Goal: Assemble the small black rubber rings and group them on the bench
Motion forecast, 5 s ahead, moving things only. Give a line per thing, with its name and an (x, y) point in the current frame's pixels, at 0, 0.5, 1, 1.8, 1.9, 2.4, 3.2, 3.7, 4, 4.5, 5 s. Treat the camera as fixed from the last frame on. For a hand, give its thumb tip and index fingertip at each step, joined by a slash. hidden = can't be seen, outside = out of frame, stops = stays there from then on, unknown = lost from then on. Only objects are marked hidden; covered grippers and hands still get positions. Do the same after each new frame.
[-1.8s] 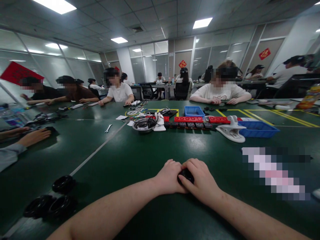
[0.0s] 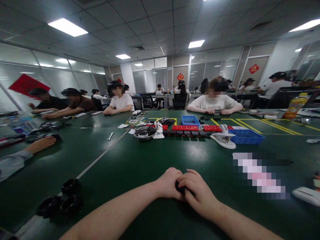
left hand: (186, 200)/(183, 187) (189, 205)/(189, 178) (190, 198)/(184, 183) (189, 203)/(186, 177) (190, 202)/(185, 178) (185, 199)/(184, 186) (191, 201)/(185, 182) (184, 198)/(184, 185) (185, 200)/(185, 186) (192, 203)/(185, 181) (184, 200)/(185, 185)
right hand: (187, 190)/(180, 190) (183, 188)/(179, 178) (182, 182)/(185, 180) (180, 186)/(183, 176) (179, 185)/(184, 178) (187, 191)/(181, 191) (179, 184)/(184, 180) (186, 188)/(178, 186) (188, 197)/(177, 196) (179, 183)/(184, 180) (187, 190)/(179, 190)

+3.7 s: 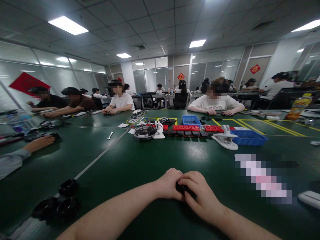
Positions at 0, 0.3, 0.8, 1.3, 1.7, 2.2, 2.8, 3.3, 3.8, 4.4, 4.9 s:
left hand: (186, 201)/(185, 187) (187, 204)/(187, 189) (194, 206)/(186, 184) (185, 203)/(187, 187) (187, 207)/(192, 181) (191, 205)/(190, 181) (185, 208)/(188, 192) (191, 207)/(190, 180) (189, 202)/(188, 185) (190, 210)/(193, 184) (190, 201)/(186, 184)
right hand: (188, 191)/(179, 188) (190, 200)/(178, 200) (181, 185)/(186, 182) (189, 194)/(180, 194) (184, 200)/(179, 188) (182, 187)/(186, 183) (189, 204)/(183, 212) (181, 190)/(183, 179) (185, 187)/(183, 184) (183, 197)/(178, 185) (183, 185)/(186, 183)

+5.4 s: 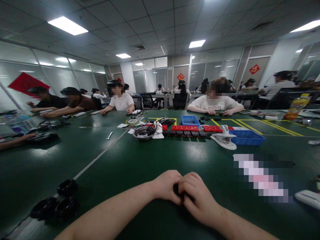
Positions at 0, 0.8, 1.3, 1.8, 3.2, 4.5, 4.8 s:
left hand: (182, 204)/(181, 193) (191, 205)/(186, 183) (183, 201)/(182, 189) unknown
right hand: (187, 195)/(181, 197) (180, 185)/(183, 180) (186, 198)/(181, 202) (182, 192)/(180, 185) (179, 192)/(178, 178) (182, 194)/(178, 184) (181, 184)/(184, 182)

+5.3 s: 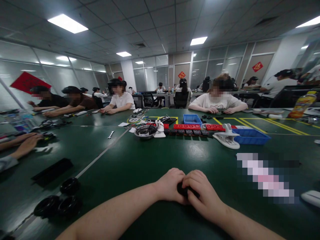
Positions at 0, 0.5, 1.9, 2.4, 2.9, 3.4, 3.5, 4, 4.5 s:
left hand: (189, 205)/(185, 189) (191, 211)/(194, 189) (189, 208)/(191, 186) (195, 206)/(189, 182) (187, 203)/(186, 189) (189, 208)/(192, 184) (192, 209)/(191, 183) (193, 205)/(189, 185) (186, 204)/(189, 188)
right hand: (190, 191)/(185, 191) (187, 195)/(181, 187) (186, 194)/(183, 188) (183, 185)/(187, 181) (188, 190)/(184, 188) (184, 193)/(181, 183) (182, 192)/(182, 179) (183, 186)/(186, 183) (191, 198)/(183, 198)

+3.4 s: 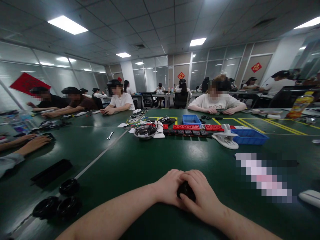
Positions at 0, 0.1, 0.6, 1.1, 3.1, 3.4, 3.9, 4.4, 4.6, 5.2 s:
left hand: (187, 208)/(191, 184) (190, 209)/(190, 183) (191, 205)/(188, 185) (184, 204)/(187, 188) (189, 205)/(190, 182) (192, 205)/(189, 178) (187, 199)/(186, 183) (186, 205)/(191, 188) (190, 208)/(192, 174) (192, 206)/(189, 183)
right hand: (183, 193)/(180, 183) (180, 192)/(181, 180) (181, 186)/(185, 183) (189, 198)/(181, 198) (180, 192)/(178, 177) (180, 188)/(183, 177) (183, 187)/(183, 182) (188, 197)/(179, 199) (183, 192)/(180, 179) (181, 186)/(186, 183)

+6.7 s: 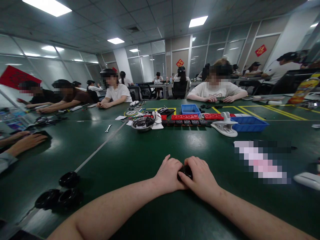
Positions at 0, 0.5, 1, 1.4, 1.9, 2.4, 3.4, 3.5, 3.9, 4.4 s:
left hand: (189, 186)/(184, 173) (183, 190)/(183, 179) (192, 194)/(187, 168) (187, 186)/(184, 173) (181, 187)/(182, 178) (187, 192)/(187, 169) (183, 189)/(184, 176) (183, 190)/(184, 178) (186, 192)/(189, 172) (188, 189)/(184, 173)
right hand: (181, 172)/(185, 168) (188, 186)/(186, 197) (179, 174)/(183, 168) (181, 172)/(184, 168) (187, 185)/(180, 187) (181, 178)/(179, 167) (185, 181)/(180, 179) (188, 185)/(180, 187) (184, 185)/(177, 176) (181, 175)/(184, 172)

